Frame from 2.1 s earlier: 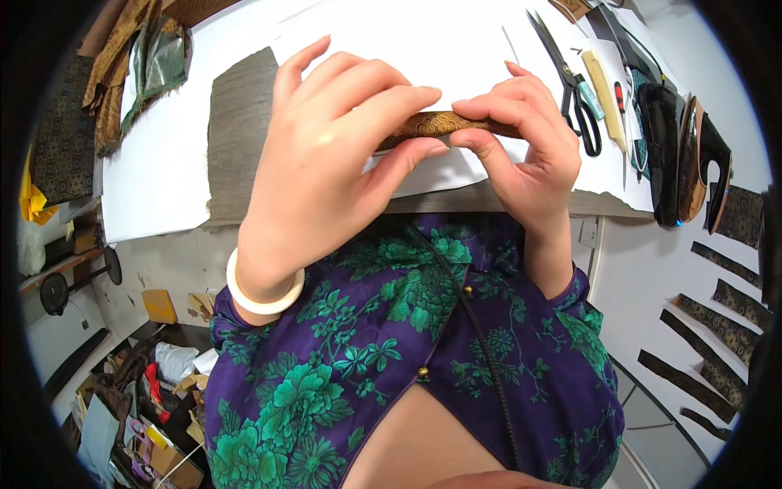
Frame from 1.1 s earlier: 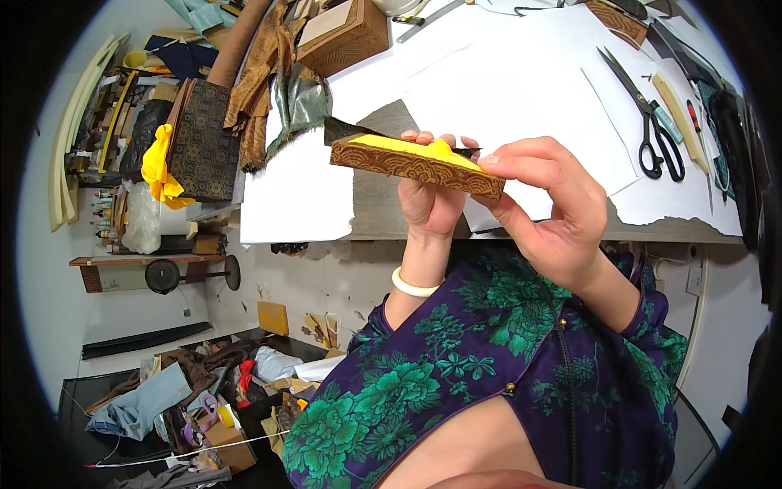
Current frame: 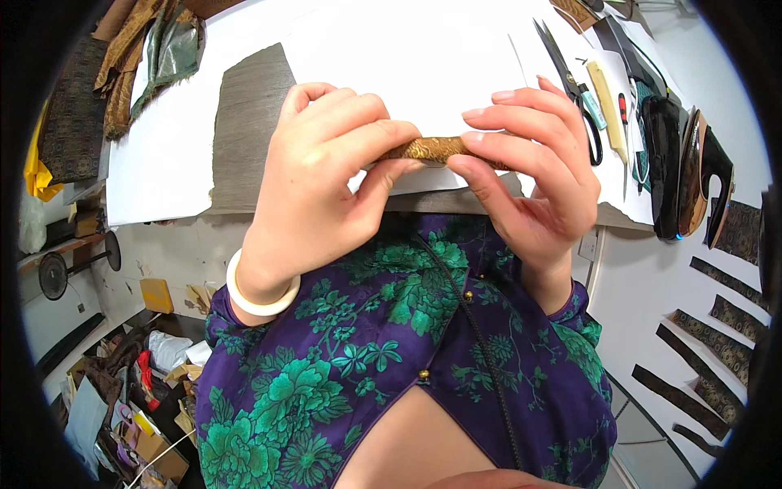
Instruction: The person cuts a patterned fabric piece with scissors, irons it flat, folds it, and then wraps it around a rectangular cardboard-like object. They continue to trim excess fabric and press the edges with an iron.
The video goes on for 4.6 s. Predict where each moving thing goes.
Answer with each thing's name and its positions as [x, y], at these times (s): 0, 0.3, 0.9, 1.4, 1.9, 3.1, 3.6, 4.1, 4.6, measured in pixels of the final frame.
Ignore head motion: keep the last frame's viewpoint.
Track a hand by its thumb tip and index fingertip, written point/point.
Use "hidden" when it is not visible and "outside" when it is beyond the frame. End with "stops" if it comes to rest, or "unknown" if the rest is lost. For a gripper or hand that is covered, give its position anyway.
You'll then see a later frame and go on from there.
brocade-edged cardboard panel with yellow lining: [434, 150] [448, 151] [450, 148] [418, 154] [414, 145] [418, 140] [417, 137] stops
left hand: [401, 160]/[410, 136] [410, 167]/[416, 138] [412, 167]/[420, 135] [276, 142]/[310, 163] [344, 144]/[352, 178] [329, 140]/[347, 176] [332, 137]/[349, 173] [331, 139]/[348, 170] [325, 134]/[343, 168]
right hand: [459, 160]/[476, 143] [496, 146]/[527, 117] [487, 138]/[477, 147] [492, 136]/[484, 151] [496, 131]/[490, 152] [511, 133]/[478, 130] [509, 130]/[477, 133] [504, 126]/[478, 134] [504, 132]/[476, 136]

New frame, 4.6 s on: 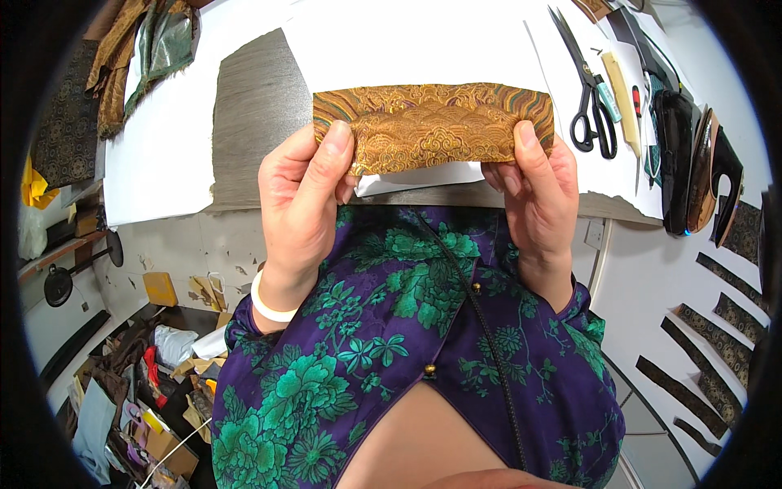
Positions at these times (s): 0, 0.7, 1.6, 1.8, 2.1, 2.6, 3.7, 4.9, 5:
brocade-edged cardboard panel with yellow lining: [433, 126] [438, 133] [437, 147] [437, 146] [436, 147] [436, 146] [440, 148] [455, 146] [456, 143]
left hand: [332, 128]/[353, 163] [354, 130]/[330, 115] [375, 150]/[397, 136] [402, 161]/[401, 137] [405, 163]/[398, 136] [405, 168]/[399, 133] [413, 169]/[416, 129] [436, 168]/[442, 143] [436, 164]/[439, 141]
right hand: [525, 127]/[495, 129] [523, 120]/[527, 97] [481, 150]/[495, 133] [478, 150]/[495, 131] [475, 154]/[494, 129] [470, 159]/[491, 129] [486, 158]/[480, 137] [467, 167]/[483, 146] [466, 164]/[488, 142]

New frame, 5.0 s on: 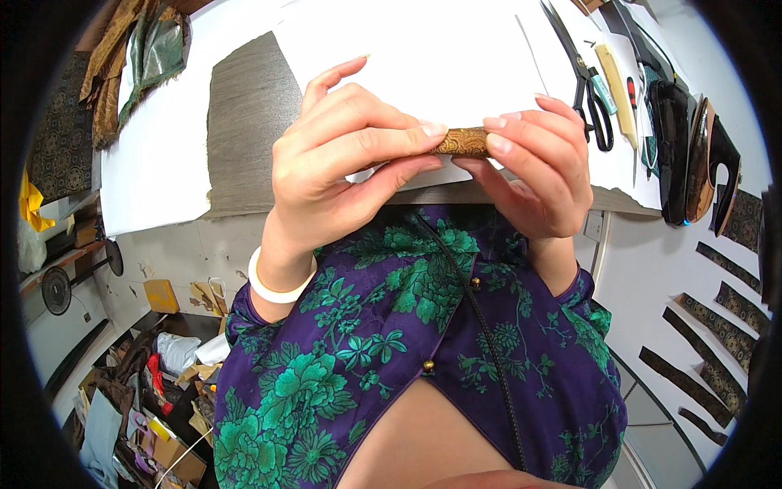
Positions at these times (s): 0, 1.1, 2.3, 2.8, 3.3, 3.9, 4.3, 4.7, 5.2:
brocade-edged cardboard panel with yellow lining: [450, 142] [449, 144] [432, 147] [434, 146] [434, 145] [432, 145] [432, 143] [432, 136] [440, 149]
left hand: [430, 163]/[433, 140] [424, 163]/[430, 141] [402, 171]/[397, 138] [392, 167]/[391, 135] [409, 165]/[410, 133] [431, 173]/[420, 120] [427, 162]/[427, 130] [428, 155]/[424, 123] [435, 165]/[433, 135]
right hand: [461, 162]/[482, 139] [466, 170]/[482, 128] [462, 163]/[476, 128] [463, 161]/[475, 127] [461, 160]/[472, 126] [460, 162]/[473, 127] [461, 162]/[473, 126] [458, 159]/[468, 121] [704, 147]/[712, 142]

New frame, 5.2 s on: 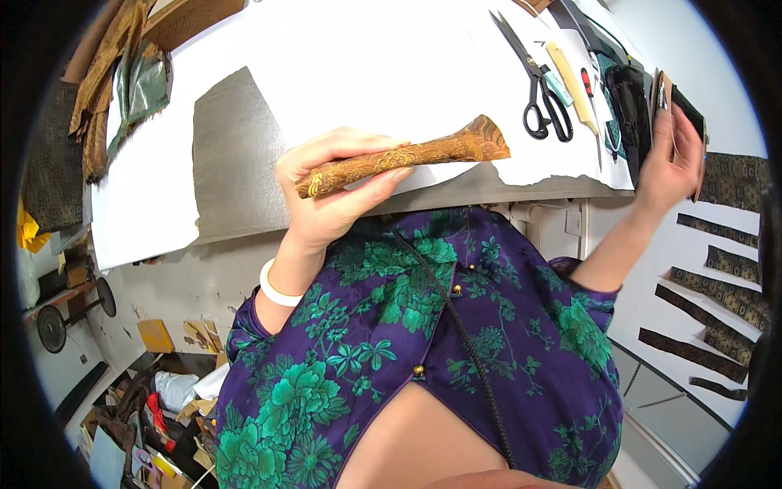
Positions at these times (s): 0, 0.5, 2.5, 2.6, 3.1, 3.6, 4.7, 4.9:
brocade-edged cardboard panel with yellow lining: [401, 158] [408, 162] [401, 123] [407, 119] [400, 122] [414, 111] [407, 120] [387, 122]
black and copper clothes iron: [674, 120] [676, 130] [486, 159] [493, 157] [475, 168] [605, 114] [710, 88] [690, 78]
left hand: [398, 173]/[393, 146] [412, 177]/[405, 147] [416, 130]/[405, 108] [419, 130]/[408, 107] [416, 131]/[403, 107] [420, 127]/[405, 108] [395, 140]/[382, 118] [383, 145]/[369, 123]
right hand: [658, 114]/[666, 107] [697, 151]/[714, 165] [584, 134]/[589, 61] [587, 133]/[591, 62] [578, 140]/[587, 58] [668, 101]/[668, 69] [733, 111]/[734, 118] [713, 92]/[714, 96]

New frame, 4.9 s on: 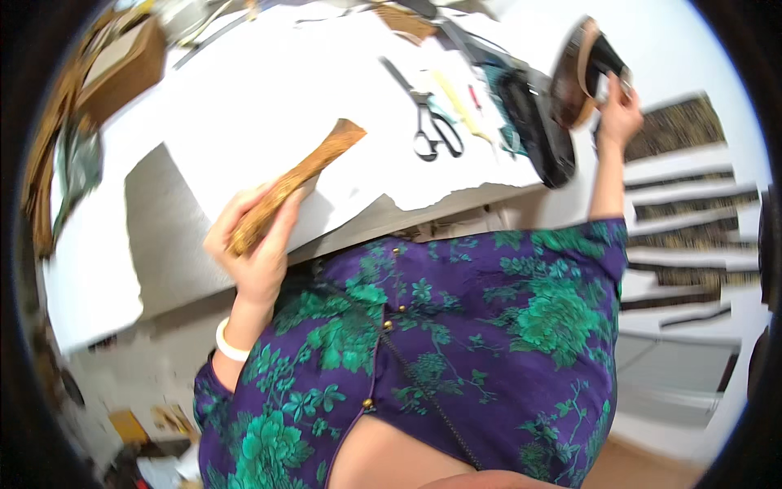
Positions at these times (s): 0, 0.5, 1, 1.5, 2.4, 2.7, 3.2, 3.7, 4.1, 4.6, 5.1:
brocade-edged cardboard panel with yellow lining: [297, 180] [292, 197] [299, 216] [300, 206] [305, 187] [312, 172] [296, 179] [276, 189] [297, 207] [259, 227] [214, 201]
black and copper clothes iron: [585, 71] [434, 171] [412, 212] [413, 207] [419, 195] [610, 98] [571, 109] [573, 126] stops
left hand: [296, 201]/[282, 183] [303, 209]/[287, 185] [322, 208]/[314, 190] [321, 203]/[312, 183] [317, 195]/[305, 175] [307, 187]/[281, 157] [279, 219]/[286, 185] [244, 199]/[214, 151] [329, 280]/[231, 158] [290, 274]/[209, 173] [151, 228]/[193, 160]
right hand: [612, 76]/[615, 79] [541, 161]/[541, 77] [486, 219]/[481, 133] [483, 210]/[477, 126] [474, 172]/[475, 102] [658, 107]/[650, 111] [595, 101]/[596, 112] [374, 185]/[363, 128] [324, 208]/[323, 189] [397, 134]/[384, 116] [441, 137]/[454, 126]

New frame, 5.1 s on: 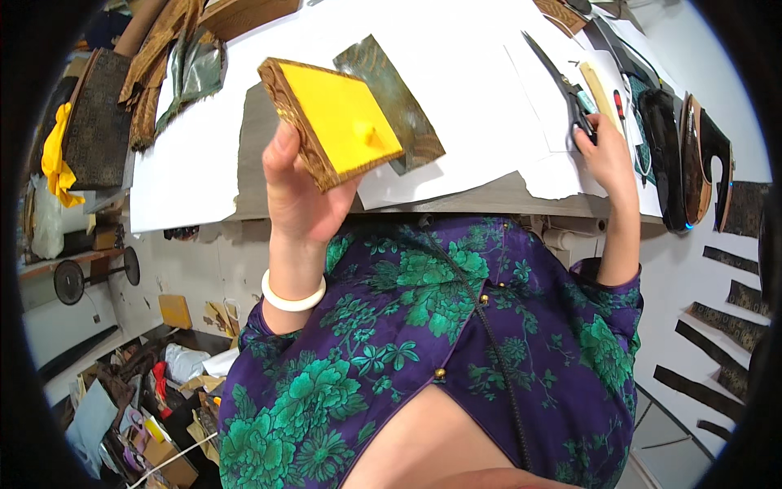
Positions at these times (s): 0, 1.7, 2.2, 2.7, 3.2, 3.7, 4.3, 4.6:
brocade-edged cardboard panel with yellow lining: [335, 122] [269, 96] [260, 100] [263, 100] [297, 99] [290, 96] [305, 109] [316, 111]
large black tailor's scissors: [569, 94] [443, 174] [440, 177] [438, 175] [437, 167] [434, 168] [437, 163] [441, 160]
left hand: [261, 132]/[321, 81] [152, 141]/[206, 52] [143, 144]/[195, 55] [148, 143]/[188, 61] [163, 147]/[226, 55] [165, 124]/[236, 47] [208, 161]/[295, 63] [257, 165]/[322, 70]
right hand: [577, 129]/[592, 123] [475, 252]/[462, 217] [472, 255]/[463, 222] [470, 255]/[458, 221] [463, 248]/[454, 213] [458, 247]/[451, 213] [460, 248]/[450, 208] [461, 246]/[452, 207]

